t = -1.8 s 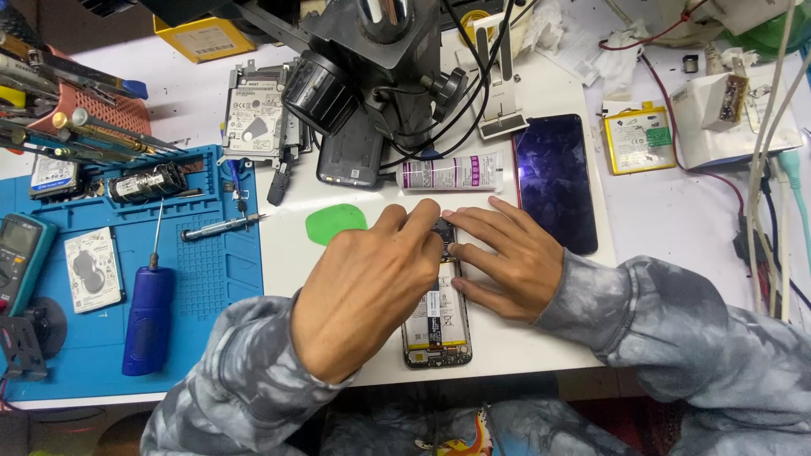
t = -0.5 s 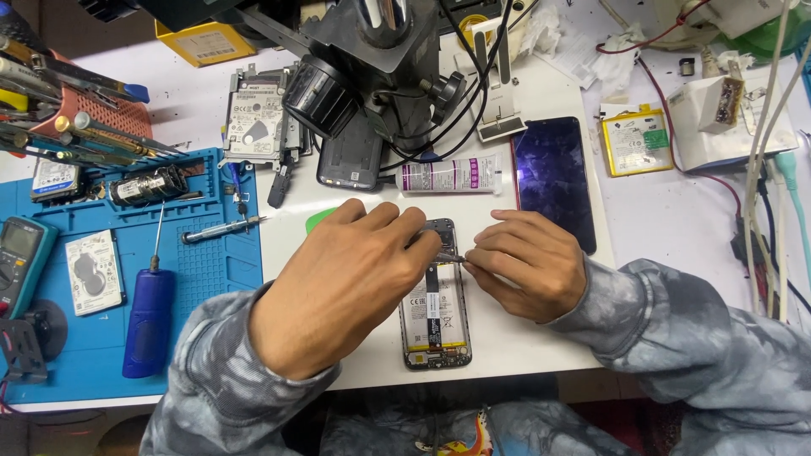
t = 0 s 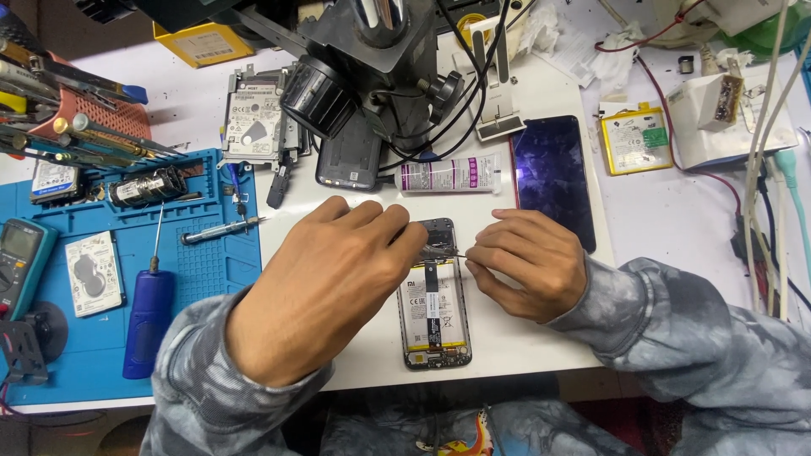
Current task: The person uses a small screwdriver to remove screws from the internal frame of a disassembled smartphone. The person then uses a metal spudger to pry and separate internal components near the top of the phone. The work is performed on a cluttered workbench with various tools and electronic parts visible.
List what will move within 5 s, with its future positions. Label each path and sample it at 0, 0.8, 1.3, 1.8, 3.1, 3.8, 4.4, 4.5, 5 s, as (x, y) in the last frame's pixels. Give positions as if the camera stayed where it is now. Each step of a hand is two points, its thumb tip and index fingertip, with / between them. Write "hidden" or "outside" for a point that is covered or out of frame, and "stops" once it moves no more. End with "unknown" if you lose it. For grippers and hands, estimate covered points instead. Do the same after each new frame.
opened smartphone with exposed battery: (433, 295) (433, 295) (433, 295) (433, 295) (433, 295) (432, 295) (430, 283) stops
left hand: (376, 251)/(390, 262) (378, 248)/(389, 263) (383, 256)/(404, 264) (385, 260)/(403, 270) (366, 248)/(400, 230) (376, 229)/(391, 243) (439, 227)/(397, 228) (389, 206)/(395, 235) (428, 221)/(386, 222)
right hand: (466, 257)/(472, 257) (460, 254)/(471, 252) (457, 260)/(474, 256) (450, 268)/(465, 252) (451, 269)/(453, 254) (462, 382)/(437, 309) (452, 360)/(442, 295) (454, 353)/(442, 292) (449, 360)/(445, 298)

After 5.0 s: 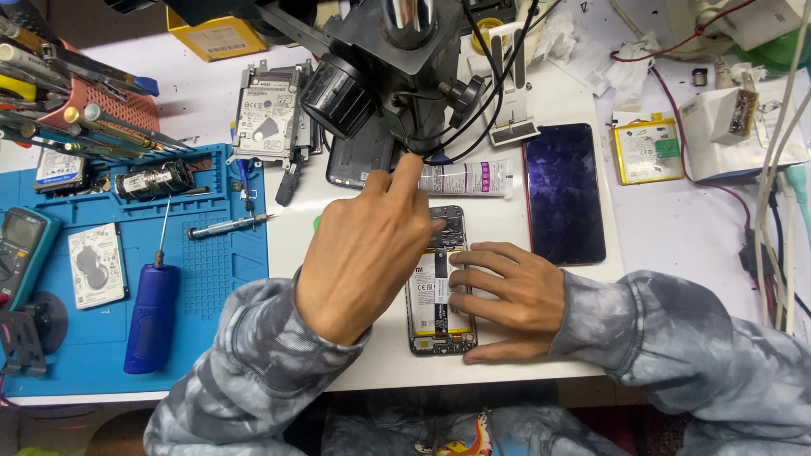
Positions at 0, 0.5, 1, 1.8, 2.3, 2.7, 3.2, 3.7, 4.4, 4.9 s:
left hand: (440, 223)/(399, 223) (394, 207)/(401, 224) (392, 209)/(400, 223) (401, 208)/(402, 231) (387, 221)/(397, 227) (425, 240)/(426, 249) (431, 245)/(430, 249) (407, 244)/(428, 253) (405, 243)/(436, 251) (402, 241)/(437, 244)
right hand: (457, 364)/(454, 301) (458, 363)/(451, 297) (459, 362)/(438, 288) (459, 363)/(438, 293) (449, 302)/(459, 262) (466, 270)/(478, 257) (475, 263)/(481, 261) (482, 264)/(487, 267) (477, 270)/(484, 259) (478, 261)/(486, 256)

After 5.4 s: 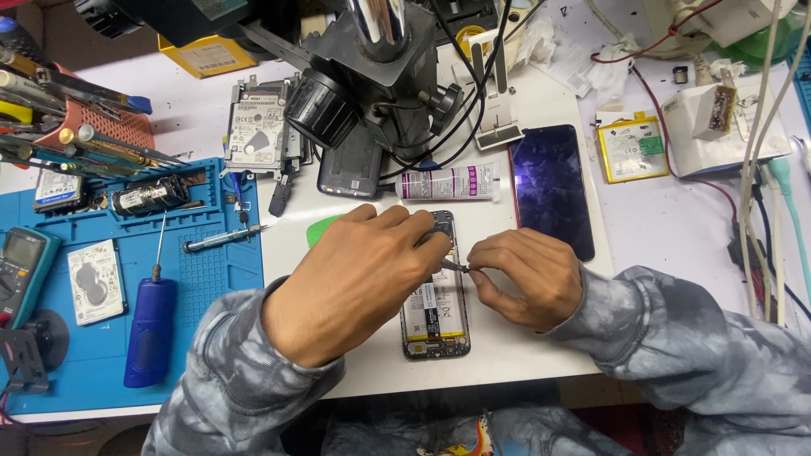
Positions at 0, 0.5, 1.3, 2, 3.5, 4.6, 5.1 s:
small thin dark screwdriver: (449, 265) (450, 268) (442, 257) (438, 254) (386, 254) hidden hidden
left hand: (405, 254)/(420, 260) (408, 256)/(416, 269) (383, 249)/(400, 258) (376, 248)/(397, 254) (343, 245)/(342, 274) (391, 263)/(379, 241) (348, 248)/(363, 254)
right hand: (471, 264)/(474, 264) (476, 264)/(476, 264) (475, 261)/(477, 256) (469, 255)/(473, 253) (450, 276)/(450, 252) (449, 286)/(445, 264) (450, 286)/(446, 263)

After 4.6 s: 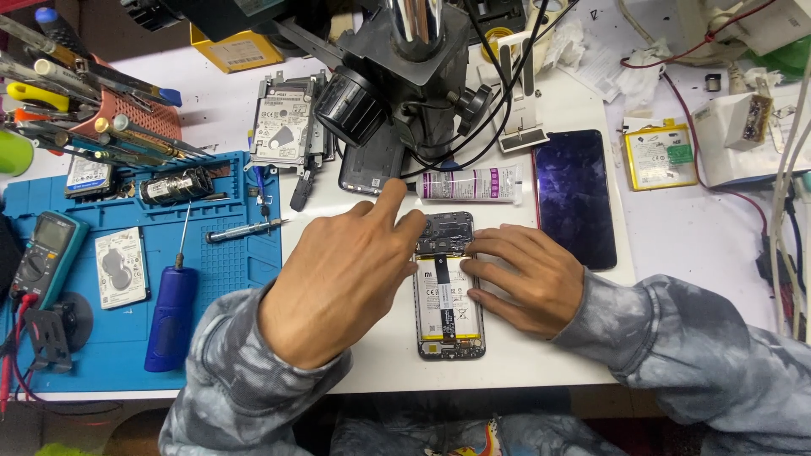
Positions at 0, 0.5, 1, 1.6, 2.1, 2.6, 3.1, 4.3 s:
left hand: (411, 262)/(400, 238) (368, 245)/(383, 251) (372, 252)/(395, 247) (426, 249)/(389, 250) (374, 252)/(389, 261) (381, 240)/(386, 257) (394, 253)/(408, 256) (403, 263)/(422, 272)
right hand: (467, 288)/(464, 264) (468, 287)/(465, 264) (467, 287)/(464, 264) (467, 287)/(464, 264) (467, 287)/(464, 264) (468, 287)/(465, 266) (471, 277)/(472, 258) (484, 275)/(493, 269)

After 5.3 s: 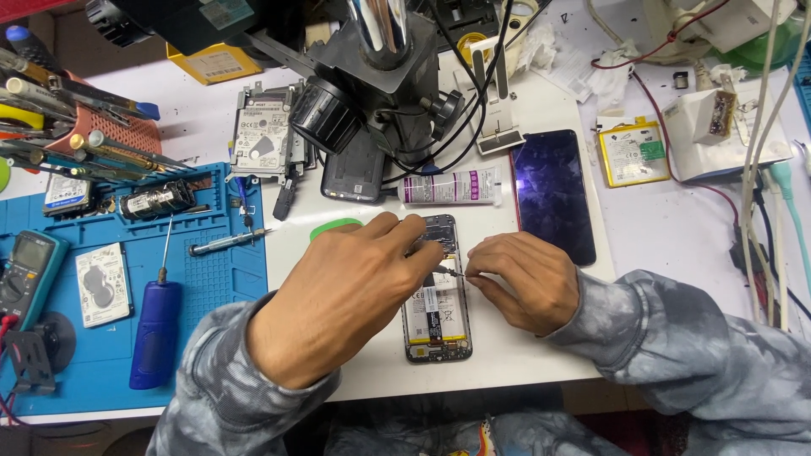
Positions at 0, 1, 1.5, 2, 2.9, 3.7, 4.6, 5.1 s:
small thin dark screwdriver: (444, 270) (438, 261) (439, 263) (444, 265) (389, 224) (391, 219) stops
left hand: (383, 261)/(407, 271) (382, 259)/(397, 266) (417, 264)/(394, 273) (364, 260)/(410, 265) (351, 218)/(359, 236) (353, 214)/(360, 234) (354, 215)/(358, 233) (347, 215)/(357, 234)
right hand: (467, 273)/(471, 268) (463, 267)/(469, 261) (468, 264)/(470, 260) (465, 266)/(469, 260) (454, 282)/(454, 269) stops

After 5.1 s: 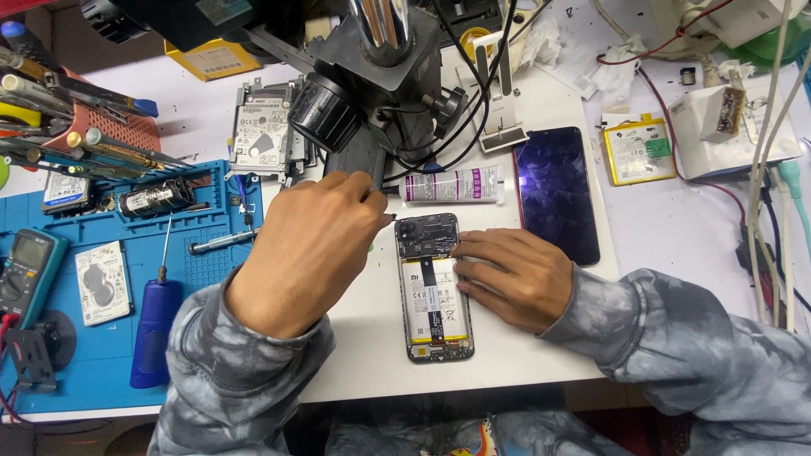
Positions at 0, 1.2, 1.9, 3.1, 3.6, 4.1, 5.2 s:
left hand: (348, 214)/(358, 234) (358, 203)/(359, 211) (401, 214)/(363, 212) (357, 211)/(361, 218) (354, 213)/(361, 222) (358, 207)/(362, 224) (384, 217)/(362, 216)

